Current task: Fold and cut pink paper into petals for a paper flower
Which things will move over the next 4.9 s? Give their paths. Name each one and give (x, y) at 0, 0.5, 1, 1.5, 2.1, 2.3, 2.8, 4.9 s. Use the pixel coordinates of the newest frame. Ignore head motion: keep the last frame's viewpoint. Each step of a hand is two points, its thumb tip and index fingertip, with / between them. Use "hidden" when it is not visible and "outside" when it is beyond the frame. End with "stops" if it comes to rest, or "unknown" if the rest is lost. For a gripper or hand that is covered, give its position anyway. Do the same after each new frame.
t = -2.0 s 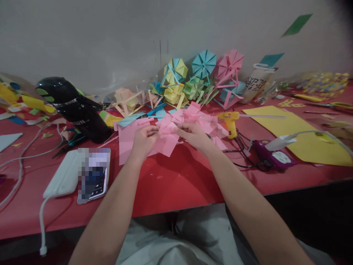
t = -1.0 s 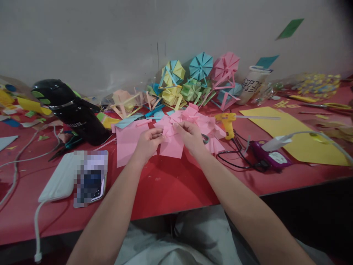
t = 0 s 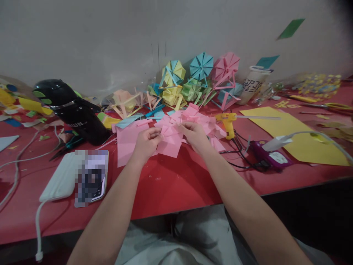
left hand: (167, 137)/(165, 132) (167, 135)/(165, 136) (168, 132)/(164, 131) (172, 134)/(165, 131) (170, 135)/(162, 135) (168, 135)/(161, 134) (167, 131)/(163, 132) (167, 133)/(160, 127)
right hand: (174, 124)/(177, 132) (173, 126)/(176, 134) (173, 125)/(177, 133) (169, 130)/(169, 135) (173, 124)/(175, 131) (172, 124)/(175, 131) (173, 124)/(175, 132) (177, 120)/(170, 123)

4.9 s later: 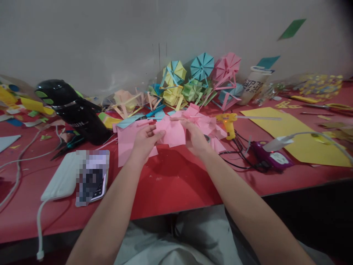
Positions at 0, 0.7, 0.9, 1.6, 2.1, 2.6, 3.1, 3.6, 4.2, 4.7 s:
folded pink paper flower: (171, 132) (166, 131) (163, 130) (164, 128) (164, 128) (164, 128) (165, 129) (168, 129) (171, 132) (173, 134)
left hand: (168, 132)/(161, 127) (160, 130)/(155, 126) (159, 131)/(155, 128) (164, 129)/(159, 134) (167, 129)/(165, 131) (168, 129)/(163, 134) (164, 129)/(159, 139) (162, 130)/(162, 139) (168, 133)/(172, 134) (169, 135)/(176, 135)

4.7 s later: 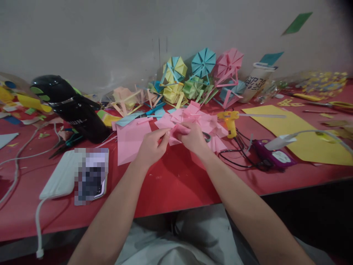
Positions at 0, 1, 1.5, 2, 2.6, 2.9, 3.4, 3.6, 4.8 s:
folded pink paper flower: (173, 132) (171, 129) (168, 126) (171, 125) (172, 125) (172, 125) (171, 125) (171, 126) (173, 125)
left hand: (169, 133)/(177, 133) (165, 128)/(167, 133) (159, 124)/(158, 127) (162, 125)/(161, 127) (160, 126)/(162, 122) (168, 129)/(162, 122) (166, 127)/(160, 122) (165, 127)/(158, 122) (170, 130)/(163, 124)
right hand: (179, 135)/(175, 134) (174, 129)/(173, 129) (169, 131)/(170, 125) (172, 124)/(175, 125) (169, 128)/(172, 131) (168, 128)/(172, 132) (171, 127)/(174, 131) (171, 127)/(178, 133) (168, 130)/(175, 135)

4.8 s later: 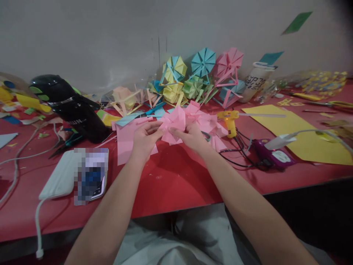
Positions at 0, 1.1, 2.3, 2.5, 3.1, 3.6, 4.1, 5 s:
folded pink paper flower: (173, 125) (172, 123) (167, 130) (166, 130) (166, 130) (166, 128) stops
left hand: (169, 129)/(163, 124) (163, 128)/(161, 127) (164, 136)/(165, 128) (165, 135)/(166, 129) (167, 134)/(166, 130) (160, 130)/(158, 125) (162, 126)/(155, 124) (170, 135)/(165, 127)
right hand: (168, 129)/(174, 135) (179, 117)/(179, 129) (169, 132)/(170, 134) (167, 133)/(168, 134) (168, 131)/(169, 134) (166, 133)/(161, 130) (177, 133)/(168, 129) (165, 131)/(167, 131)

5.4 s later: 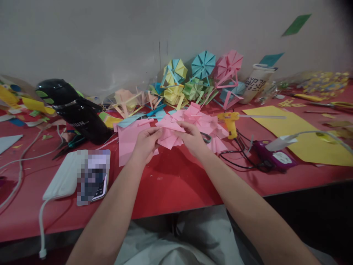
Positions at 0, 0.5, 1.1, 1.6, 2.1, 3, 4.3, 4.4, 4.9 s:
left hand: (169, 129)/(165, 131) (170, 131)/(165, 132) (166, 133)/(166, 132) (172, 133)/(167, 131) (167, 130)/(161, 132) (161, 125)/(161, 127) (166, 132)/(165, 127) (168, 129)/(167, 126) (172, 133)/(169, 134)
right hand: (170, 131)/(170, 129) (170, 132)/(170, 131) (168, 132)/(168, 131) (169, 128)/(174, 133) (170, 131)/(173, 136) (171, 134)/(169, 133) (178, 126)/(173, 122) (176, 128)/(171, 124) (171, 132)/(169, 127)

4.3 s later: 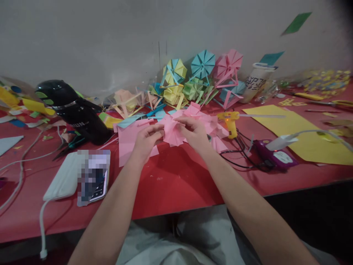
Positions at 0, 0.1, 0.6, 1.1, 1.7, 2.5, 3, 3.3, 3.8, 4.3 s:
folded pink paper flower: (173, 130) (173, 130) (171, 134) (170, 131) (166, 131) (169, 130) (168, 131) (166, 130) (164, 129) (167, 126)
left hand: (166, 132)/(165, 127) (167, 129)/(167, 126) (172, 133)/(168, 134) (167, 131)/(165, 128) (163, 132)/(162, 128) (168, 140)/(170, 127) (171, 133)/(167, 131) (167, 131)/(165, 130) (162, 127)/(160, 129) (158, 124)/(154, 124)
right hand: (177, 126)/(173, 122) (176, 128)/(170, 124) (171, 132)/(168, 127) (170, 132)/(168, 126) (167, 131)/(174, 135) (173, 129)/(173, 132) (171, 133)/(169, 134) (167, 132)/(163, 134) (164, 135)/(158, 133) (179, 119)/(178, 115)

